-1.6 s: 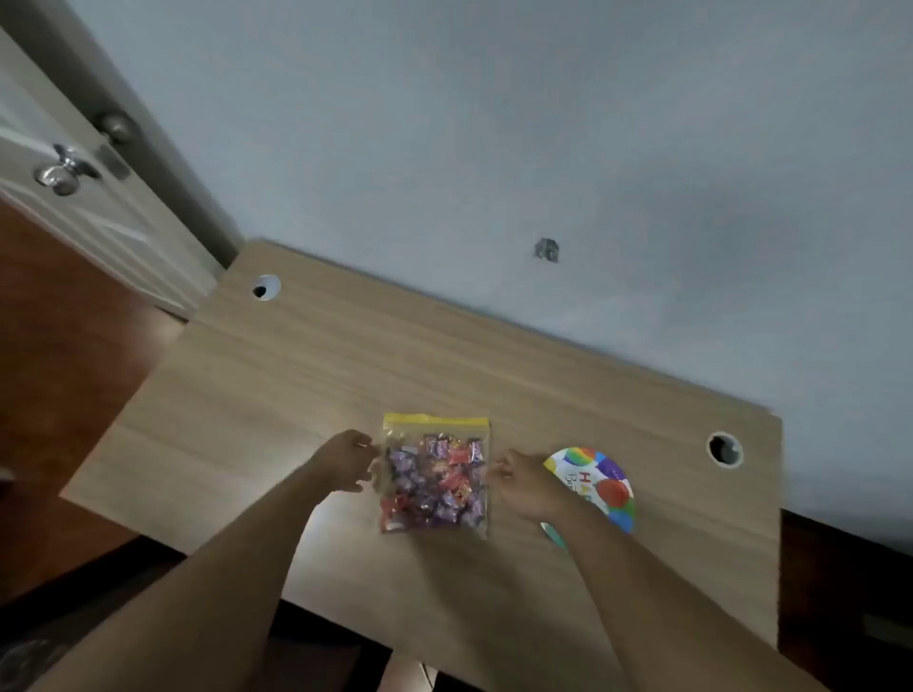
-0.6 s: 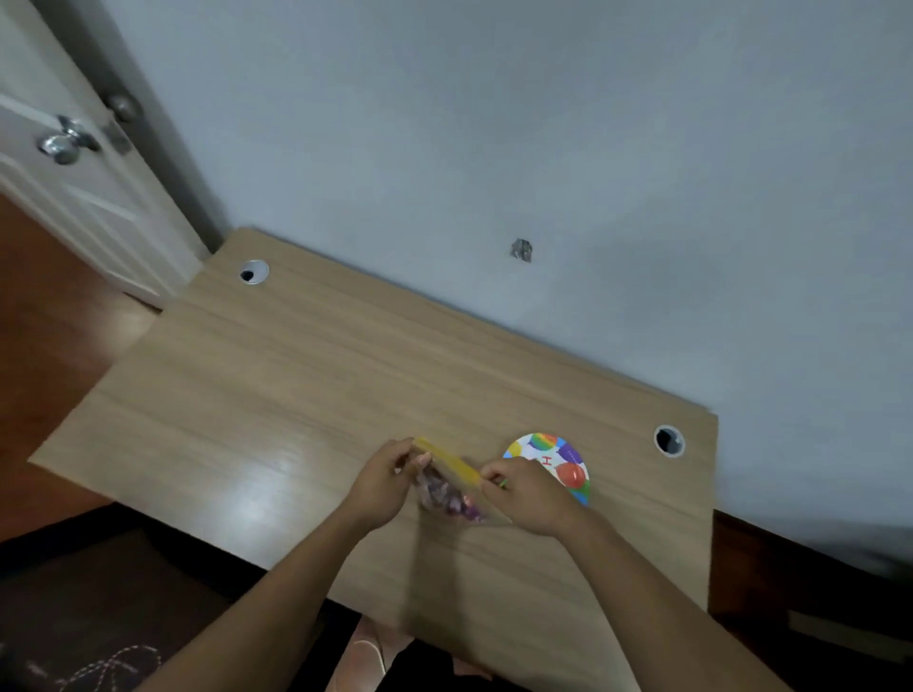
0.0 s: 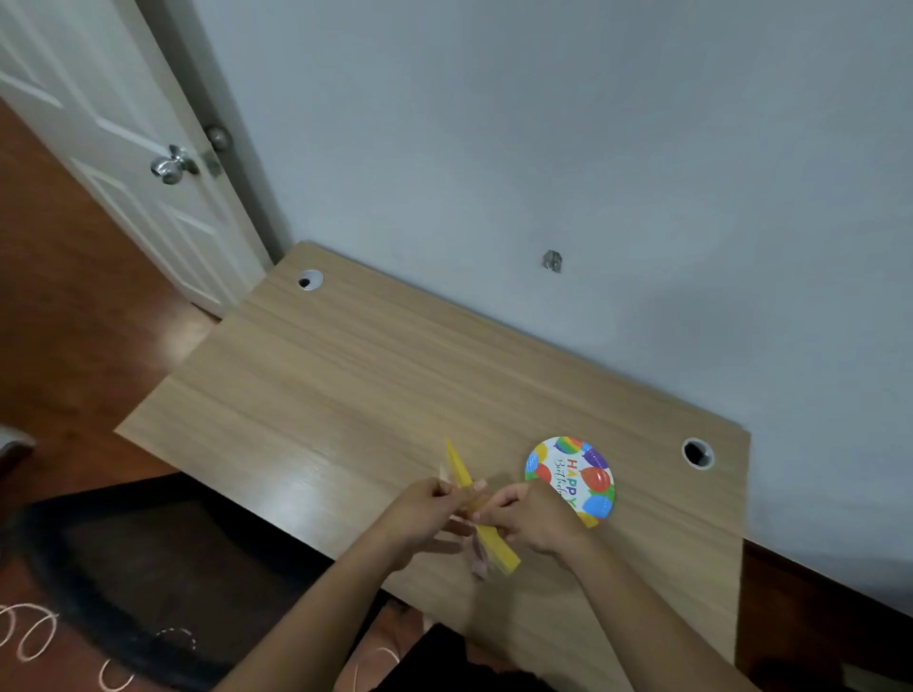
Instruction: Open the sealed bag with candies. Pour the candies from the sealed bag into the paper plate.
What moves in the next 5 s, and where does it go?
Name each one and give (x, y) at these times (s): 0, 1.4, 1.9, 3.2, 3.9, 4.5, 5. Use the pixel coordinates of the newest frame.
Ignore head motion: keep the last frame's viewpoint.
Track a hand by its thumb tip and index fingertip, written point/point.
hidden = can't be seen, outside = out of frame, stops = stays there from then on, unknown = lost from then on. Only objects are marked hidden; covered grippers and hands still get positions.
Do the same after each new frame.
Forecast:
clear zip bag with yellow seal: (476, 517) (482, 482) (492, 484) (571, 533) (565, 546) stops
pile of wrapped candies: (478, 549) (482, 474) (503, 484) (561, 570) stops
left hand: (485, 481)/(471, 502) (424, 469)/(423, 481) (420, 456)/(430, 448) (553, 514)/(551, 494) (556, 517)/(542, 512) (561, 518)/(560, 519) (555, 519)/(556, 524)
right hand: (472, 515)/(487, 522) (548, 483)/(557, 494) (540, 462)/(554, 471) (611, 514)/(583, 510) (596, 524)/(580, 544) (596, 527)/(575, 550) (591, 536)/(573, 571)

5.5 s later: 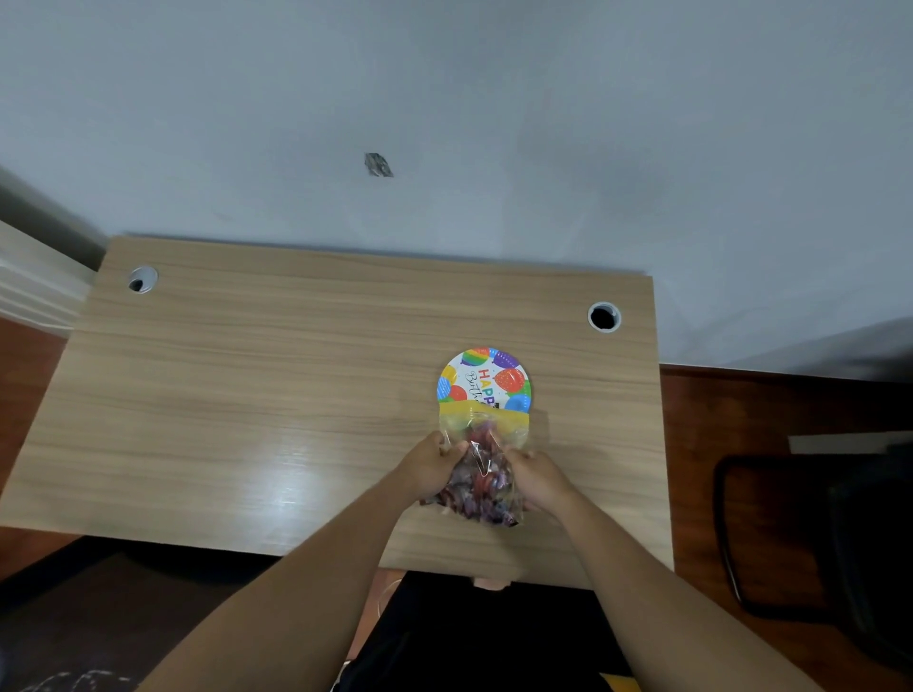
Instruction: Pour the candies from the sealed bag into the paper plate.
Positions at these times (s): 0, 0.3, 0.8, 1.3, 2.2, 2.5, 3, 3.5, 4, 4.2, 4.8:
right hand: (506, 443)/(501, 478) (504, 445)/(500, 474) (504, 451)/(503, 463) (502, 453)/(501, 462) (496, 457)/(510, 471) (494, 453)/(505, 463) (503, 454)/(501, 448) (501, 452)/(496, 443) (504, 451)/(498, 452) stops

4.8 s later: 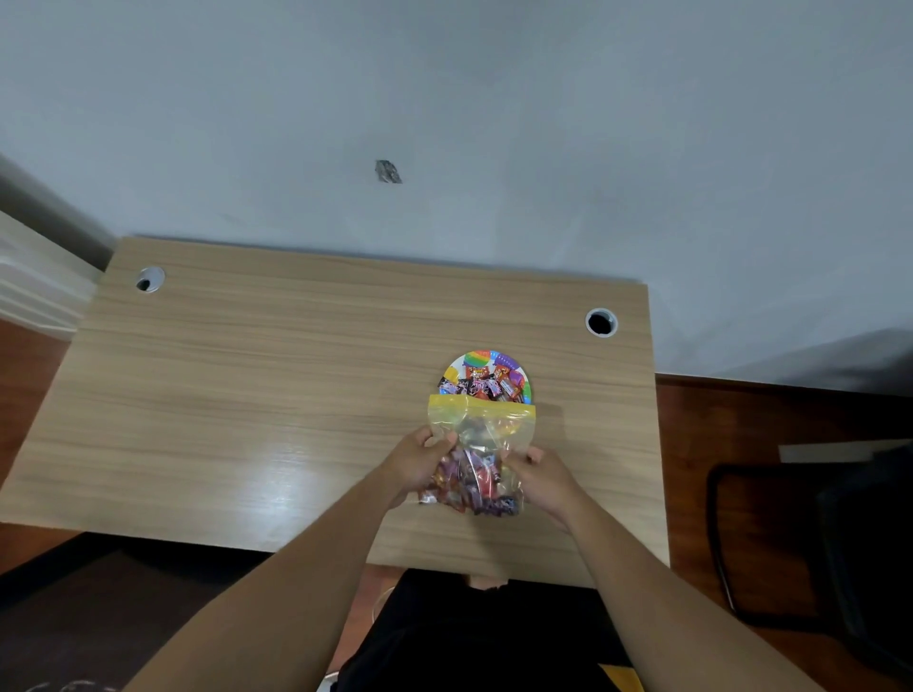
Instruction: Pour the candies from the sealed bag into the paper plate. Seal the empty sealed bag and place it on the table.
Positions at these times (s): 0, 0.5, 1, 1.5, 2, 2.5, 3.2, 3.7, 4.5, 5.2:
clear zip bag with yellow seal: (479, 454) (482, 456) (483, 447) (481, 446) (481, 454) (483, 452) (484, 407) (459, 360) (433, 357) (411, 349)
pile of wrapped candies: (479, 467) (482, 466) (481, 454) (481, 429) (481, 406) stops
left hand: (454, 434)/(456, 443) (471, 441)/(460, 442) (468, 445)/(458, 439) (471, 446)/(465, 440) (464, 442)/(462, 447) (468, 440)/(464, 447) (421, 369)/(427, 374) (422, 331)/(419, 334) (380, 333)/(378, 335) (323, 324)/(326, 324)
right hand: (502, 449)/(500, 453) (491, 450)/(494, 452) (481, 473)/(487, 457) (485, 454)/(489, 462) (493, 449)/(497, 470) (498, 448)/(497, 466) (500, 448)/(491, 441) (433, 374)/(443, 340) (399, 347)/(419, 348) (438, 373)/(449, 373)

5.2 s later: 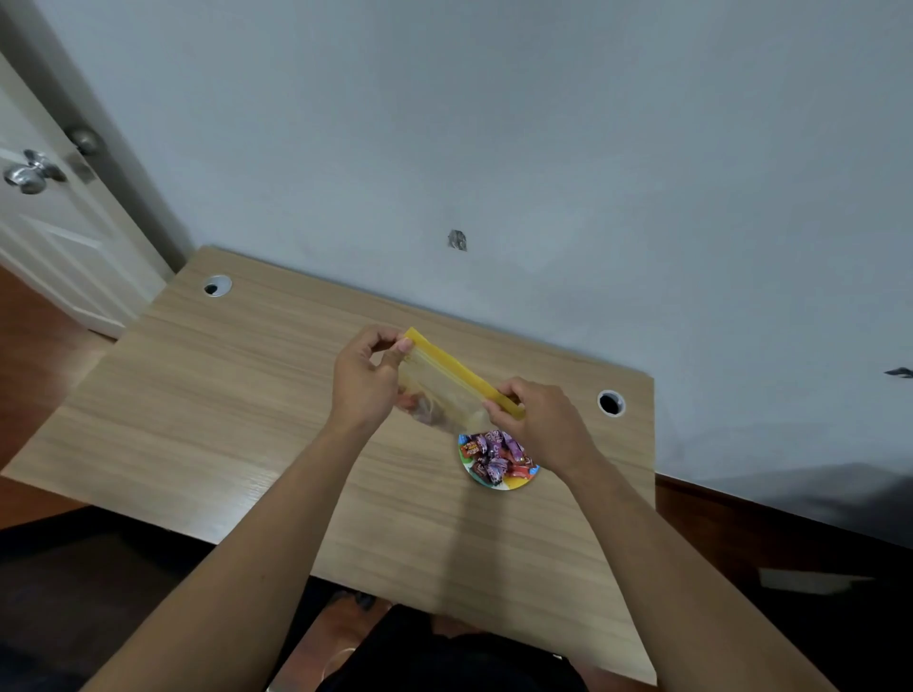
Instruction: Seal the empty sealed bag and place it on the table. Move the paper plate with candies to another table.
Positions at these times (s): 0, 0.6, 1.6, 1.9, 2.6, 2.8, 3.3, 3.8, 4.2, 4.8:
clear zip bag with yellow seal: (449, 388) (425, 416) (369, 423) (369, 423) (369, 423) (369, 423) (369, 423) (369, 423) hidden hidden
colorful birthday paper plate: (501, 452) (501, 452) (501, 452) (501, 452) (499, 450) (501, 455) (570, 526) outside outside outside
pile of wrapped candies: (498, 455) (498, 455) (498, 455) (498, 455) (498, 454) (500, 459) (567, 527) outside outside outside
left hand: (402, 345)/(403, 345) (380, 369)/(384, 375) (299, 394)/(291, 377) (398, 406)/(408, 409) (475, 430)/(464, 436) (481, 433)/(462, 442) (545, 492)/(525, 496) outside outside outside
right hand: (489, 405)/(496, 408) (469, 429)/(495, 434) (474, 430)/(473, 428) (534, 450)/(538, 452) (535, 464)/(532, 468) (538, 472)/(534, 476) (619, 554)/(610, 557) outside outside outside

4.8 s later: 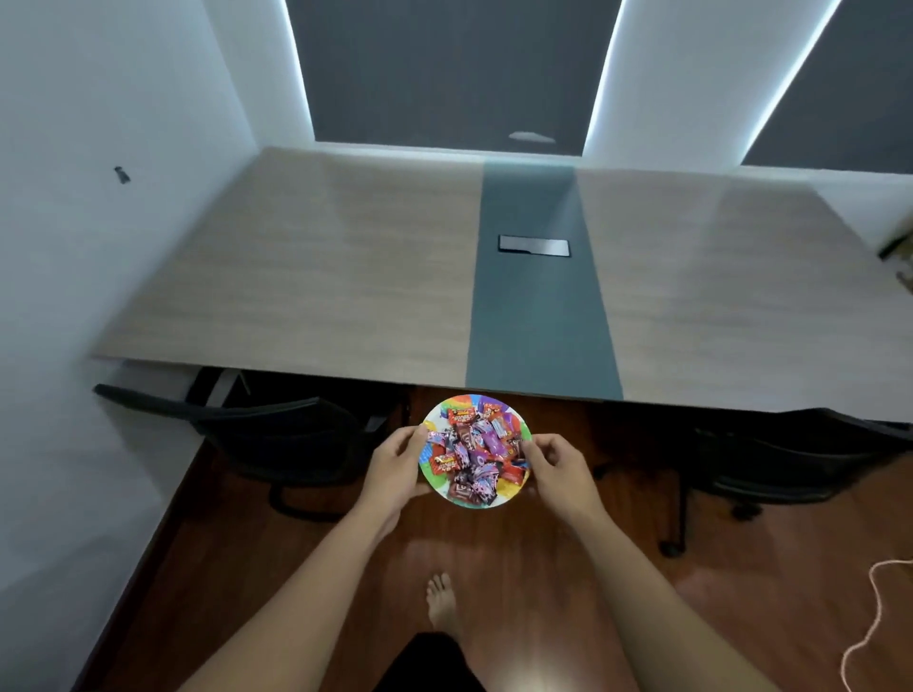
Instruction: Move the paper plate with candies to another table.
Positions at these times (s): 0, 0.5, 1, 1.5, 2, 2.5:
colorful birthday paper plate: (476, 451) (506, 340) (530, 273) (542, 233) stops
pile of wrapped candies: (476, 451) (505, 328) (534, 257) (547, 215) (541, 212) (541, 219)
left hand: (424, 429)/(434, 431) (470, 318)/(476, 328) (499, 256)/(502, 265) (514, 221)/(516, 231) (515, 218)/(513, 228) (515, 230)/(514, 235)
right hand: (526, 440)/(521, 449) (550, 340)/(546, 348) (565, 273)/(561, 281) (570, 235)/(568, 242) (563, 234)/(562, 238) (561, 240)/(560, 242)

